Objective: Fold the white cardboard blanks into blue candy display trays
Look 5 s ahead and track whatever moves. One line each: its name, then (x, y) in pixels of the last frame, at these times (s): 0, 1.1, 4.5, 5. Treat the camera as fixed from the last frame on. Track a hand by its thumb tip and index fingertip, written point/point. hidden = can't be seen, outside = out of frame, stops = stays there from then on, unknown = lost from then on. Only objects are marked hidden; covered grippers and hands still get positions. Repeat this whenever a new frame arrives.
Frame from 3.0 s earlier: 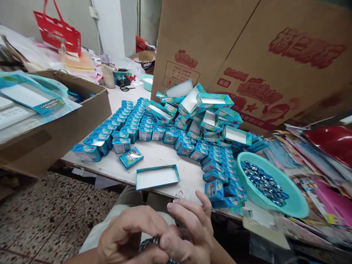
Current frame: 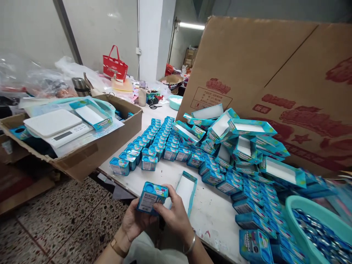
small blue candy box: (153, 198) (149, 172) stops
open cardboard box of supplies: (74, 141) (74, 141) outside (52, 212)
white digital scale: (56, 128) (56, 128) outside (17, 232)
stack of holographic sticker sheets: (91, 136) (91, 136) outside (37, 227)
left hand: (143, 196)/(153, 196) (108, 155)/(119, 153) unknown
right hand: (157, 205)/(158, 191) (144, 181)/(153, 167) (36, 195)/(45, 190) unknown

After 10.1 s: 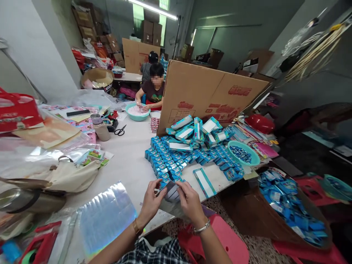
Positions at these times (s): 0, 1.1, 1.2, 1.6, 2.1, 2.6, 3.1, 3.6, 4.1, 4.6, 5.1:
single holographic sticker sheet: (172, 194) (174, 171) (174, 172) (171, 171) (174, 177) (178, 167) (180, 161) (177, 164) (171, 181) (166, 175) (161, 188)
left hand: (167, 189)/(165, 180) (163, 166)/(161, 160) (162, 166)/(160, 161) (160, 171)/(162, 160) (162, 173)/(167, 165) (158, 161)/(156, 159) (166, 165)/(156, 147) (164, 170)/(163, 161) (162, 172)/(159, 157) (159, 175)/(154, 158) (162, 169)/(163, 176)
right hand: (180, 189)/(174, 181) (181, 161)/(177, 155) (182, 160)/(178, 155) (189, 165)/(187, 161) (190, 163)/(189, 162) (202, 153)/(200, 153) (204, 159)/(204, 157) (194, 158)/(191, 155) (179, 165)/(175, 164) (176, 165)/(172, 165) (167, 169)/(163, 165)

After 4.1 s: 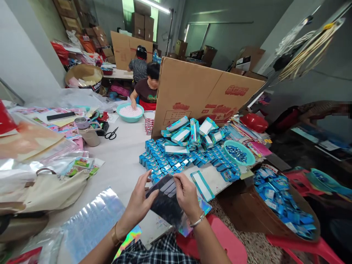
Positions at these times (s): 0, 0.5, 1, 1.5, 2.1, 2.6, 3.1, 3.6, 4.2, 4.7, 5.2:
single holographic sticker sheet: (168, 202) (161, 195) (156, 209) (154, 201) (144, 192) (123, 195) (128, 182) (134, 181) (136, 185) (131, 187) (136, 204)
holographic sticker strip: hidden hidden hidden hidden hidden (133, 164) (139, 157) (142, 158) stops
left hand: (157, 190)/(153, 171) (154, 194)/(147, 174) (158, 185)/(159, 192) (151, 179)/(151, 188) (137, 172)/(139, 179) (126, 165)/(135, 166) (134, 157)/(135, 163) (138, 157)/(138, 163) (133, 158)/(135, 165) (123, 177)/(128, 172) (132, 183)/(135, 182)
right hand: (176, 180)/(172, 179) (173, 181)/(168, 180) (163, 184)/(158, 180) (155, 186)/(150, 179) (137, 179)/(136, 181) (134, 156)/(136, 158) (139, 153)/(141, 155) (142, 153)/(143, 154) (143, 156)/(144, 152) (141, 181)/(143, 184) (144, 185)/(140, 184)

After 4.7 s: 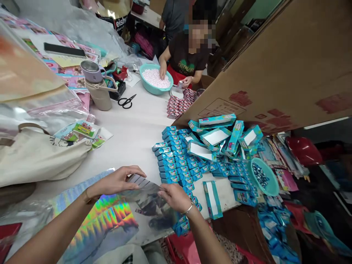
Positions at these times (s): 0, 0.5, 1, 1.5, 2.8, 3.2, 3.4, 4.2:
single holographic sticker sheet: (147, 202) (152, 236) (157, 246) (152, 242) (153, 172) (159, 172) (156, 172) (149, 206)
left hand: (140, 188)/(146, 176) (149, 195)/(151, 189) (156, 205)/(159, 209) (155, 197)/(150, 203) (156, 150)/(153, 153) (159, 149)/(156, 153) (159, 150)/(156, 154) (164, 174)/(162, 175)
right hand: (160, 192)/(162, 196) (167, 207)/(161, 201) (172, 214)/(164, 201) (159, 208)/(154, 199) (166, 147)/(165, 150) (166, 147)/(165, 149) (168, 148)/(166, 146) (164, 180)/(161, 176)

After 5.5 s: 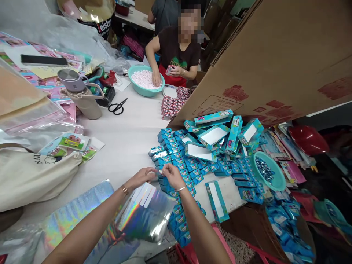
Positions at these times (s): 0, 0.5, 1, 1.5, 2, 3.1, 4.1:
single holographic sticker sheet: (145, 213) (155, 192) (159, 190) (150, 223) (142, 235) (139, 226) (152, 196)
holographic sticker strip: (159, 172) (161, 161) stops
holographic sticker strip: hidden hidden hidden hidden hidden (159, 188) (165, 167)
left hand: (156, 174)/(158, 174) (160, 161)/(157, 167) (159, 162)/(158, 170) (159, 195)/(157, 196) (164, 196)/(161, 201) (154, 192)/(159, 185) (161, 167)/(156, 173)
right hand: (163, 169)/(163, 172) (167, 157)/(166, 159) (171, 157)/(169, 153) (162, 198)/(160, 190) (168, 204)/(163, 199) (168, 180)/(166, 182) (170, 164)/(169, 162)

